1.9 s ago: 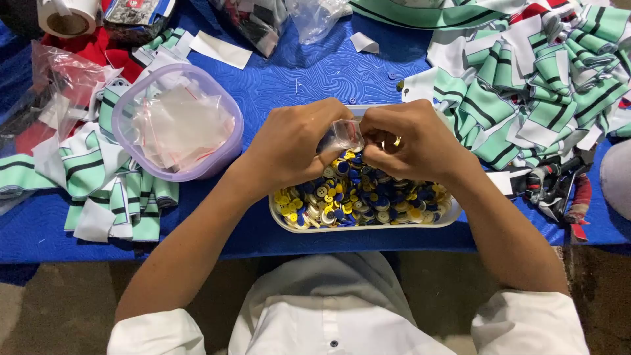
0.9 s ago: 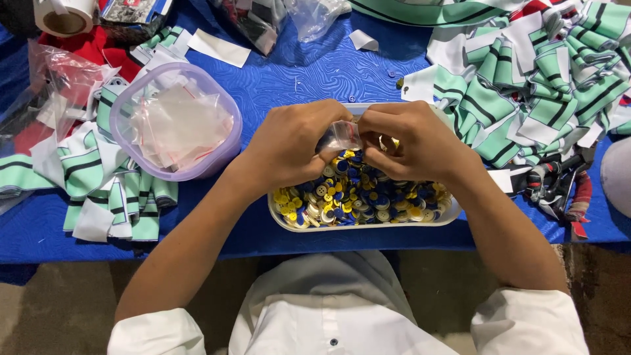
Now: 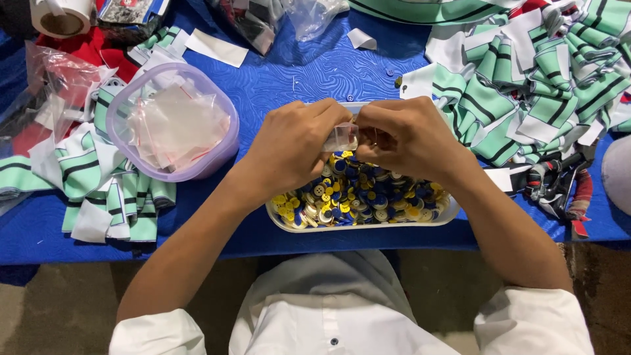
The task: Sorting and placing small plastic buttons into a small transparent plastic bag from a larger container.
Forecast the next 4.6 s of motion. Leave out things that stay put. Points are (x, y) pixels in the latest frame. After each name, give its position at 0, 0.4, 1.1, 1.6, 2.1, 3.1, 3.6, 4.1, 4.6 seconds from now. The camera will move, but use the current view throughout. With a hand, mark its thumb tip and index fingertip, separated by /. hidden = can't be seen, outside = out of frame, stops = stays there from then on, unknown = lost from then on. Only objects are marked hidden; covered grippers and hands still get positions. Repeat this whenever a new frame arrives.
small clear zip bag: (340, 138) (343, 140) (323, 113) (322, 118) (325, 114) (330, 112) stops
left hand: (325, 143)/(345, 123) (327, 150)/(344, 126) (351, 123)/(341, 111) (348, 129)/(351, 117) (351, 127)/(338, 109) (352, 132)/(342, 111) (352, 133)/(343, 112) stops
right hand: (356, 144)/(352, 131) (360, 130)/(359, 134) (359, 139)/(355, 141) (361, 135)/(352, 145) (367, 139)/(364, 150) (376, 142)/(360, 137) (376, 140)/(361, 136) (367, 153)/(357, 150) (374, 146)/(363, 145)

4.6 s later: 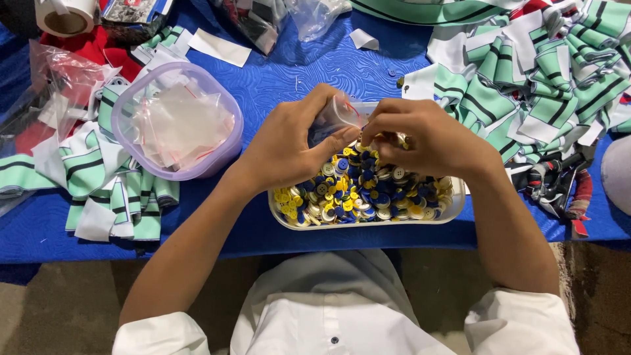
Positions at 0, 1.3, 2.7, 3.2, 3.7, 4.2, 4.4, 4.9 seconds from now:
small clear zip bag: (335, 116) (336, 115) (347, 127) (337, 106) (336, 104) (345, 118) (347, 115) (347, 126)
left hand: (357, 135)/(348, 116) (356, 133)/(350, 116) (352, 154)/(365, 100) (355, 141)/(339, 116) (339, 126)/(349, 94) (356, 143)/(348, 121) (352, 136)/(355, 120) (354, 151)/(361, 120)
right hand: (377, 146)/(366, 145) (373, 151)/(354, 144) (374, 125)/(363, 115) (380, 124)/(368, 117) (361, 160)/(349, 150) (377, 149)/(363, 152) (385, 129)/(377, 123) (376, 123)/(375, 120)

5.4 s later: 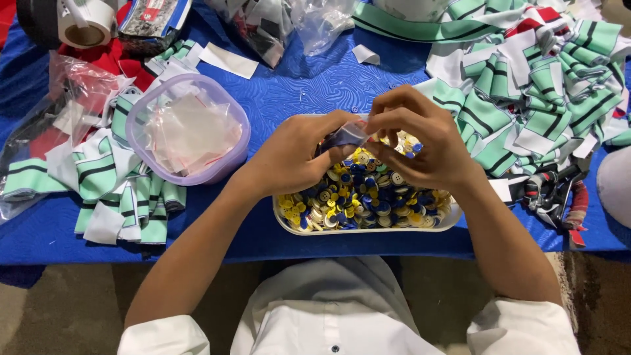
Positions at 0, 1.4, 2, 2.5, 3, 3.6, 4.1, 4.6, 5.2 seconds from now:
small clear zip bag: (346, 135) (347, 127) (341, 125) (336, 117) (336, 111) (337, 115) (336, 120) (335, 124) (336, 131)
left hand: (351, 148)/(368, 129) (352, 154)/(352, 133) (354, 150)/(352, 128) (354, 142)/(355, 109) (350, 135)/(348, 112) (351, 140)/(349, 120) (355, 143)/(353, 129) (354, 142)/(347, 130) (355, 150)/(350, 131)

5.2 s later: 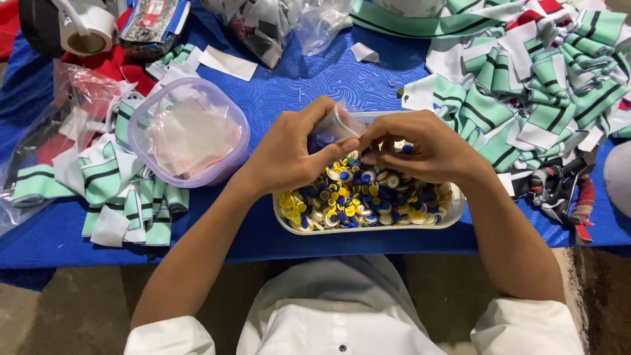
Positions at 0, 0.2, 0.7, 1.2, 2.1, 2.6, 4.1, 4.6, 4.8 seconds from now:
small clear zip bag: (334, 127) (333, 127) (345, 146) (333, 105) (334, 113) (325, 107) (332, 121) (340, 124) (336, 117)
left hand: (353, 146)/(348, 127) (354, 144)/(347, 128) (358, 166)/(354, 137) (343, 136)/(344, 84) (347, 141)/(340, 115) (347, 129)/(343, 97) (348, 136)/(352, 117) (354, 156)/(353, 105) (350, 142)/(355, 102)
right hand: (367, 159)/(360, 152) (376, 147)/(367, 142) (374, 143)/(364, 134) (372, 130)/(360, 124) (370, 142)/(352, 134) (381, 127)/(366, 125) (354, 166)/(346, 154) (364, 157)/(351, 151) (364, 145)/(352, 143)

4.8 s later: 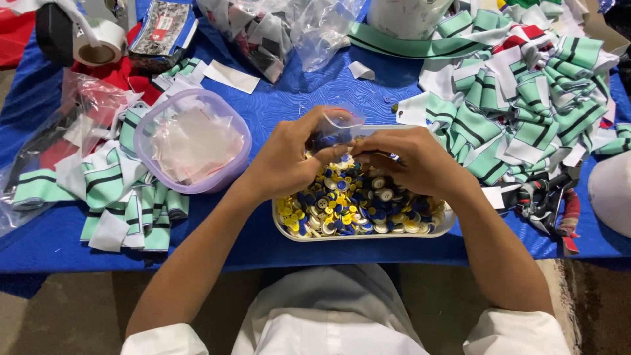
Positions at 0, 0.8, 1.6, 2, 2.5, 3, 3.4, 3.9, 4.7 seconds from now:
small clear zip bag: (336, 129) (334, 132) (334, 138) (336, 143) (341, 151) (340, 132) (339, 129) (342, 143) (335, 136)
left hand: (348, 154)/(354, 116) (347, 150)/(352, 123) (350, 148)/(352, 146) (353, 156)/(349, 145) (359, 161)/(358, 147) (347, 160)/(358, 110) (344, 159)/(352, 119) (349, 175)/(349, 140) (346, 161)/(345, 140)
right hand: (362, 157)/(351, 155) (370, 157)/(358, 153) (381, 143)/(364, 128) (371, 157)/(361, 146) (372, 148)/(360, 140) (359, 175)/(345, 159) (357, 181)/(344, 172) (370, 157)/(357, 146) (369, 147)/(355, 143)

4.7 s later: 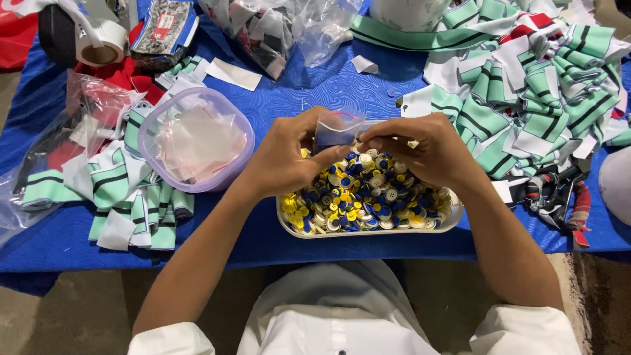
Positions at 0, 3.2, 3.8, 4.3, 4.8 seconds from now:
small clear zip bag: (337, 131) (337, 123) (336, 127) (333, 123) (328, 114)
left hand: (349, 156)/(348, 135) (352, 158)/(354, 127) (351, 158)/(356, 126) (349, 151)/(351, 113) (350, 150)/(341, 102)

